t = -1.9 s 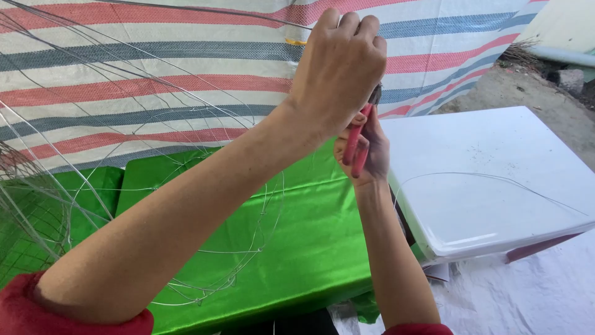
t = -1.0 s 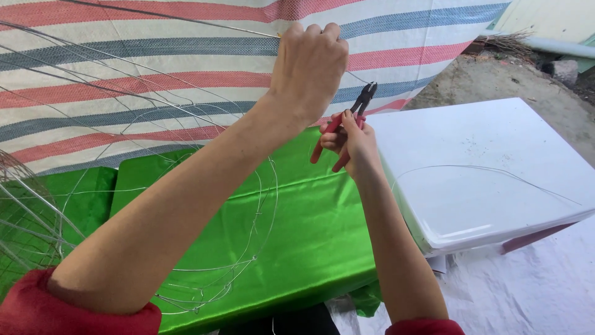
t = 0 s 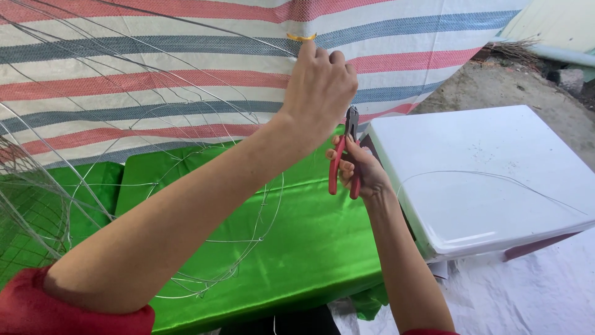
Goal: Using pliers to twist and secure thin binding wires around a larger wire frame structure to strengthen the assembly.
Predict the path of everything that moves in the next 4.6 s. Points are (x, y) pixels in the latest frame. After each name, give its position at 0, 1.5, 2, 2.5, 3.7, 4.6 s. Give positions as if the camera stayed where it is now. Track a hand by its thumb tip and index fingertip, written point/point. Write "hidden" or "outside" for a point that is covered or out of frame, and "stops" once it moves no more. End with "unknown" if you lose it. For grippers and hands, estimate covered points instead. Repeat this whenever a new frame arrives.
red-handled pliers: (348, 147) (333, 174) (337, 159) (331, 174) (317, 175) (309, 180)
silver wire cage frame: (139, 121) (156, 115) (154, 114) (153, 107) (156, 114) (159, 110)
left hand: (334, 79)/(334, 89) (328, 126)/(318, 131) (315, 132)/(312, 137) (304, 115)/(301, 125) (302, 125)/(294, 135) (291, 128)/(284, 140)
right hand: (346, 138)/(336, 142) (326, 162)/(318, 173) (339, 162)/(341, 171) (321, 171)/(316, 179) (305, 170)/(304, 182) (300, 176)/(300, 190)

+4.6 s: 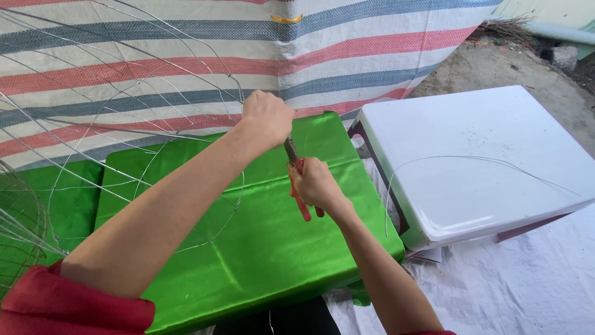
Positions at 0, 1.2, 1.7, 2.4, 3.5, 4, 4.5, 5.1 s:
red-handled pliers: (298, 173) (295, 169) (291, 166) (288, 166) (293, 166) (294, 163) (298, 167) (295, 171)
right hand: (289, 169)/(290, 184) (281, 162)/(281, 177) (279, 159)/(279, 176) (278, 161)/(275, 170) (285, 161)/(281, 173) (292, 161)/(293, 168) (289, 160)/(284, 170) (282, 165)/(280, 173)

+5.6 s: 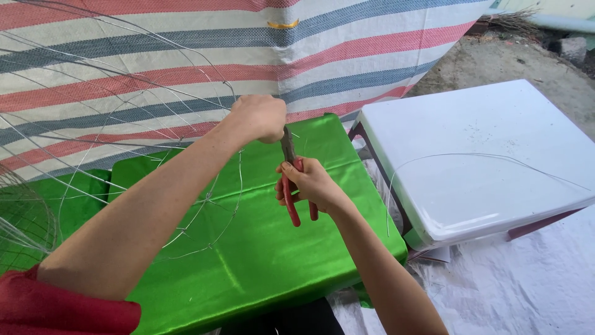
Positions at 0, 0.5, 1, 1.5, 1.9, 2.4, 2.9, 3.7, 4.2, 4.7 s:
left hand: (282, 130)/(271, 136) (275, 121)/(267, 134) (273, 119)/(270, 136) (273, 115)/(269, 133) (270, 115)/(267, 133) (276, 123)/(271, 138) (274, 124)/(269, 139) (275, 125)/(272, 141) (276, 126)/(273, 141) (271, 123)/(278, 133)

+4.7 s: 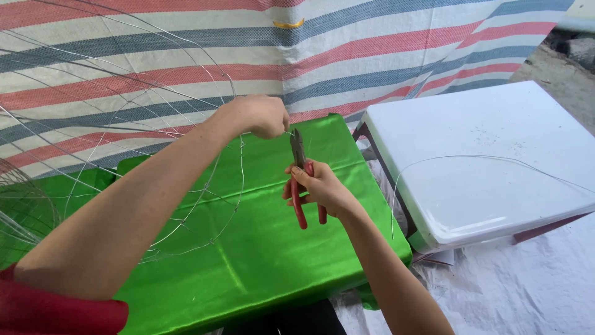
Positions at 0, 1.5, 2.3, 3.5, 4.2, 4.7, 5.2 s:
red-handled pliers: (303, 173) (323, 206) stops
silver wire cage frame: (135, 114) (141, 130) (179, 140) (184, 127) (165, 134) (160, 139) (168, 135)
left hand: (277, 124)/(284, 133) (318, 175)/(301, 146) (295, 254)/(312, 238) (216, 213)/(226, 200) (202, 183)/(208, 172) (245, 206)/(251, 197) (273, 195)/(264, 186)
right hand: (292, 169)/(287, 173) (303, 166)/(303, 135) (314, 168)/(308, 172) (294, 151)/(288, 156) (316, 163)/(308, 165) (306, 172)/(306, 163) (299, 169)/(291, 168)

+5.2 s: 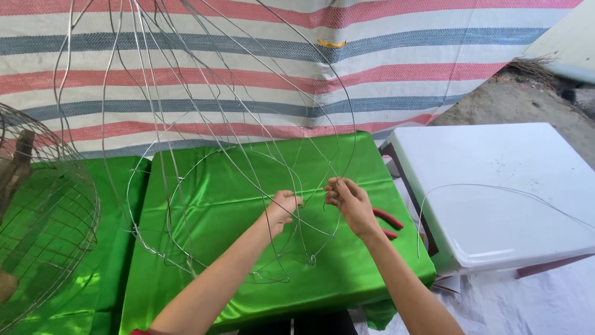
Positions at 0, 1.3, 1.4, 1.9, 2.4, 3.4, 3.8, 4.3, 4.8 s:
silver wire cage frame: (214, 135) (209, 138) (207, 137) (201, 137) (199, 138) (193, 143) stops
left hand: (303, 204)/(292, 194) (313, 195)/(316, 192) (321, 208)/(324, 201) (320, 209)/(321, 207) (319, 202)/(322, 201) (306, 204)/(309, 203) (307, 204)/(309, 202) stops
right hand: (339, 182)/(330, 180) (336, 190)/(331, 189) (337, 189)/(331, 188) (331, 193)/(328, 186) (331, 191)/(328, 183) (327, 196)/(324, 183) (325, 193)/(321, 181) (301, 209)/(299, 203) (300, 202)/(295, 207)

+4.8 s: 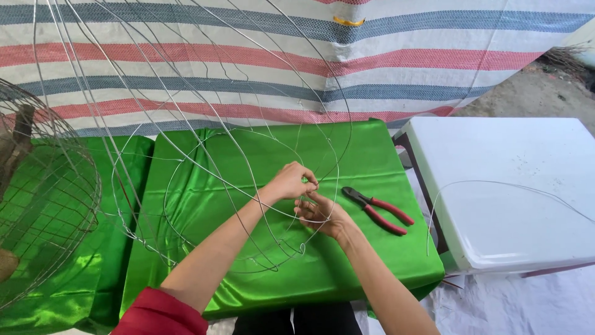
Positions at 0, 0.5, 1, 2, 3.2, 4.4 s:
silver wire cage frame: (195, 123) (200, 125) (197, 125) (203, 126) (202, 126) (209, 126)
left hand: (316, 188)/(318, 186) (316, 187)/(318, 186) (316, 192)/(319, 190) (300, 197)/(300, 176) (302, 201)/(303, 187) (295, 203)/(300, 179)
right hand: (307, 190)/(302, 194) (299, 211)/(297, 210) (316, 202)/(319, 199) (306, 193)/(305, 189) (319, 187)/(313, 185) (313, 191)/(303, 186)

